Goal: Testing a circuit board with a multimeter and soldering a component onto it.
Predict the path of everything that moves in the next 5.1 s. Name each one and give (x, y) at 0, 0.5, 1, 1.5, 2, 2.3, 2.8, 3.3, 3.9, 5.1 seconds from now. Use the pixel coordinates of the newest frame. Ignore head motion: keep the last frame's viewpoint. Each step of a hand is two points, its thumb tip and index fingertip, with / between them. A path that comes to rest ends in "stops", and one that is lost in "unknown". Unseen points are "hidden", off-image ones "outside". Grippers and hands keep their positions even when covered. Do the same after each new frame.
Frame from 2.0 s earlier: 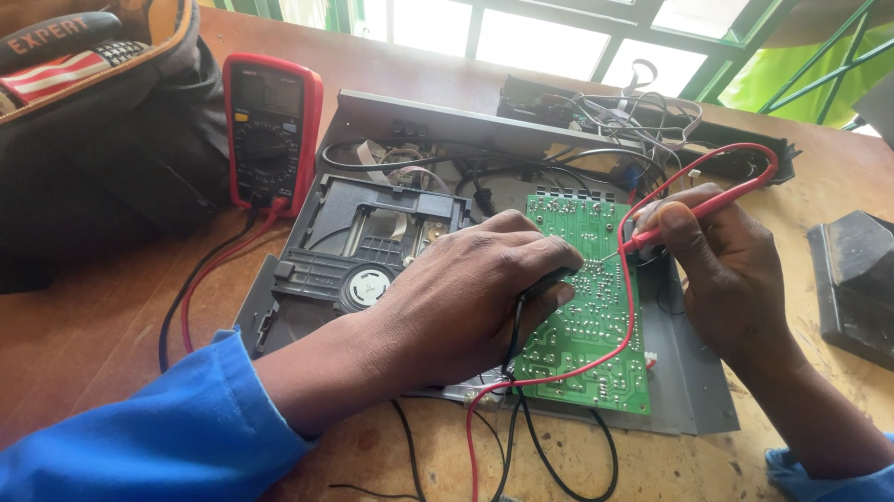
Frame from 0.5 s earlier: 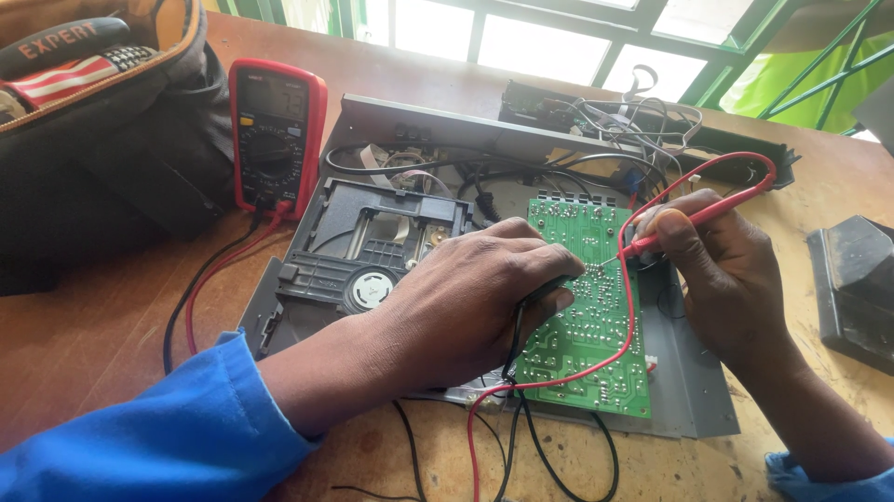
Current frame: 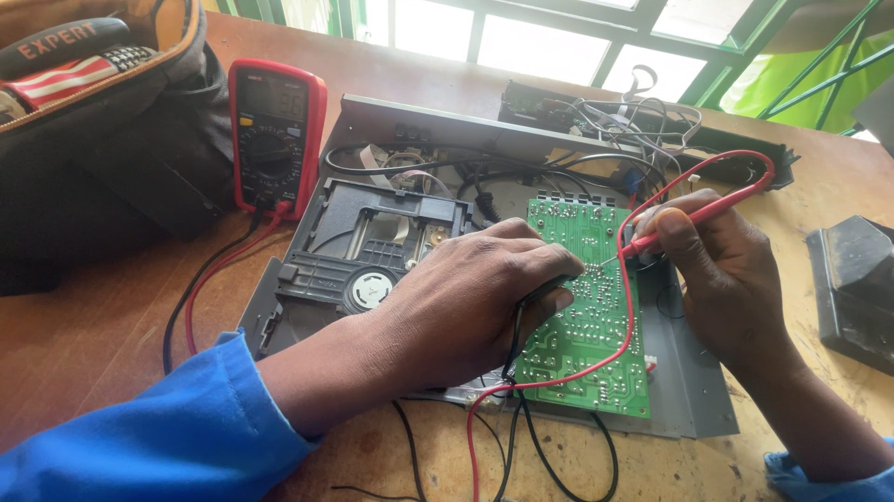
red multimeter probe: (689, 222) (687, 222) (688, 224) (689, 223) (686, 227) (685, 229) (691, 246) (671, 260) (690, 239) (685, 241)
black multimeter probe: (545, 290) (545, 290) (547, 290) (550, 288) (548, 285) (516, 278) (516, 286) (529, 299) (540, 299) (548, 303)
left hand: (573, 291)/(578, 282) (570, 293)/(576, 282) (573, 295)/(577, 283) (574, 294)/(577, 283) (573, 289)/(558, 293) (537, 281)/(535, 276) (533, 302)/(529, 289) (543, 314)/(542, 304) (558, 307)/(556, 305) (570, 312)/(565, 305)
right hand: (667, 213)/(644, 235) (661, 215)/(643, 233) (660, 218)/(642, 236) (660, 217)/(637, 239) (659, 221)/(636, 243) (654, 225)/(640, 241) (651, 253)/(636, 243) (631, 267)/(620, 266) (663, 231)/(645, 247) (655, 233)/(637, 255)

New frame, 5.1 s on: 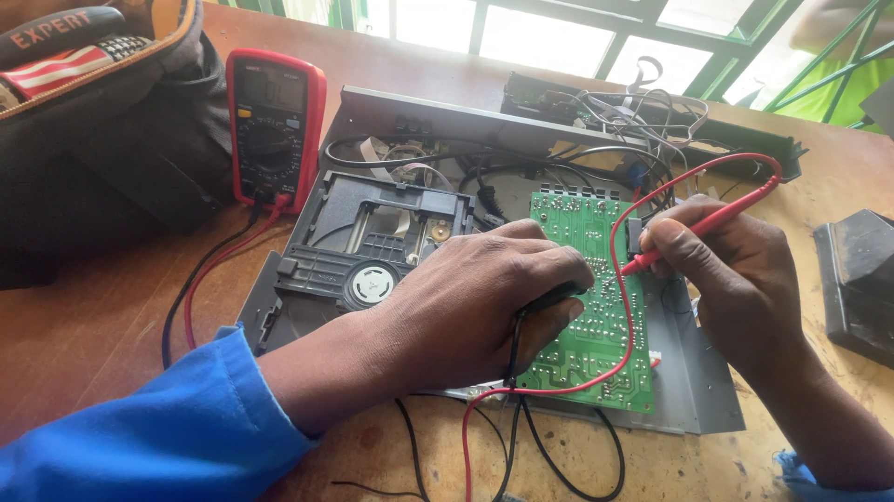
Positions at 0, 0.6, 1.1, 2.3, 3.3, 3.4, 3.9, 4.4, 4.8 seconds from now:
red multimeter probe: (691, 234) (692, 233) (687, 232) (709, 215) (695, 221) (694, 222) (691, 224) stops
black multimeter probe: (552, 297) (557, 304) (563, 315) (560, 316) stops
left hand: (575, 306)/(569, 300) (588, 313)/(583, 303) (582, 320)/(599, 304) (579, 313)/(603, 297) (588, 316)/(603, 295) (587, 317)/(602, 297) stops
right hand: (661, 226)/(642, 248) (649, 233)/(635, 249) (636, 243)/(638, 246) (675, 200)/(649, 218) (658, 211)/(639, 205) (656, 217)/(639, 204) stops

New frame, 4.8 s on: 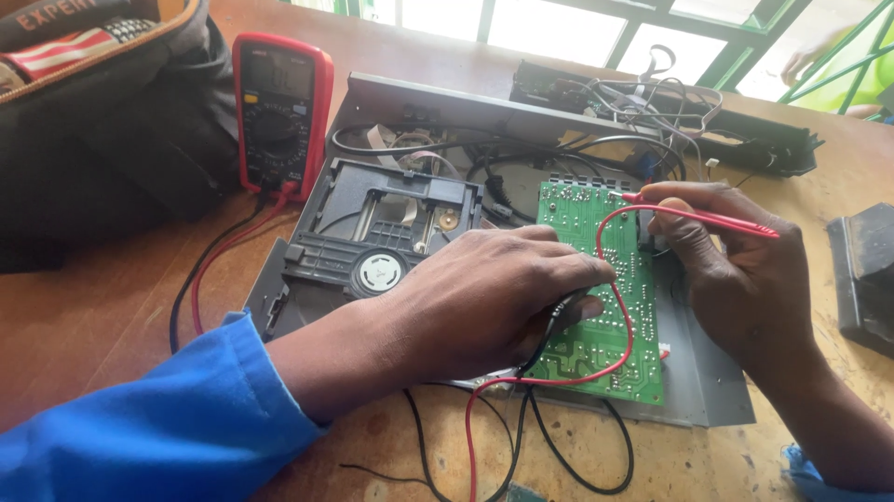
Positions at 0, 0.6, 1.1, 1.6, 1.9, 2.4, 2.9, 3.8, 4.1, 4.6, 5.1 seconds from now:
red multimeter probe: (701, 216) (696, 212) (688, 208) (688, 209) (685, 208) (697, 221) (694, 217) (701, 238) (688, 242) (681, 240) (680, 240)
black multimeter probe: (566, 305) (580, 310) (578, 305) (578, 304) (577, 304) (556, 309) (557, 295) (532, 244) stops
left hand: (598, 305)/(610, 292) (585, 304)/(610, 286) (571, 299)/(605, 287) (575, 300)/(605, 285) (569, 303)/(603, 287) (594, 308)/(614, 285) (601, 302)/(608, 286) (564, 242)/(549, 249) (565, 245)/(551, 252) (567, 244)/(550, 250) (567, 245)/(546, 256)
right hand: (665, 209)/(645, 195) (667, 207)/(649, 200) (669, 200)/(652, 194) (671, 203)/(649, 197) (668, 200)/(651, 194) (657, 213)/(639, 198) (657, 209)/(637, 199) (672, 234)/(640, 233) (655, 235)/(621, 241) stops

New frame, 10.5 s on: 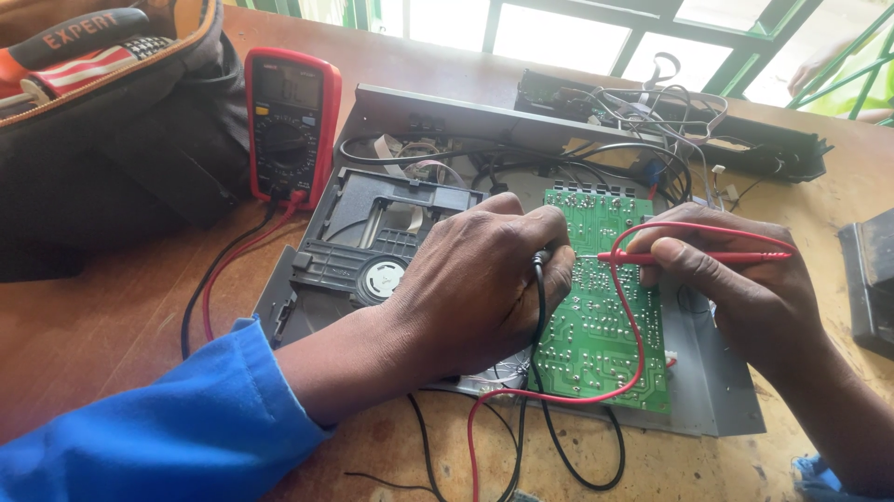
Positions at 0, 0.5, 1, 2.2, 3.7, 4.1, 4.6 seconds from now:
red multimeter probe: (690, 258) (690, 261) (690, 280) (694, 272) (683, 244) (617, 194) (479, 151)
black multimeter probe: (541, 258) (539, 257) (536, 252) (535, 256) (561, 251) (511, 206) (422, 147)
left hand: (568, 251)/(534, 269) (568, 254)/(534, 269) (565, 248)/(539, 263) (565, 262)/(539, 277) (584, 252)/(594, 216) (537, 164)/(528, 180) (421, 138)/(416, 142)
right hand: (658, 246)/(631, 247) (658, 252)/(632, 251) (636, 274)/(624, 270) (644, 265)/(630, 258) (637, 261)/(633, 228) (605, 227)/(600, 156) (478, 156)/(508, 178)

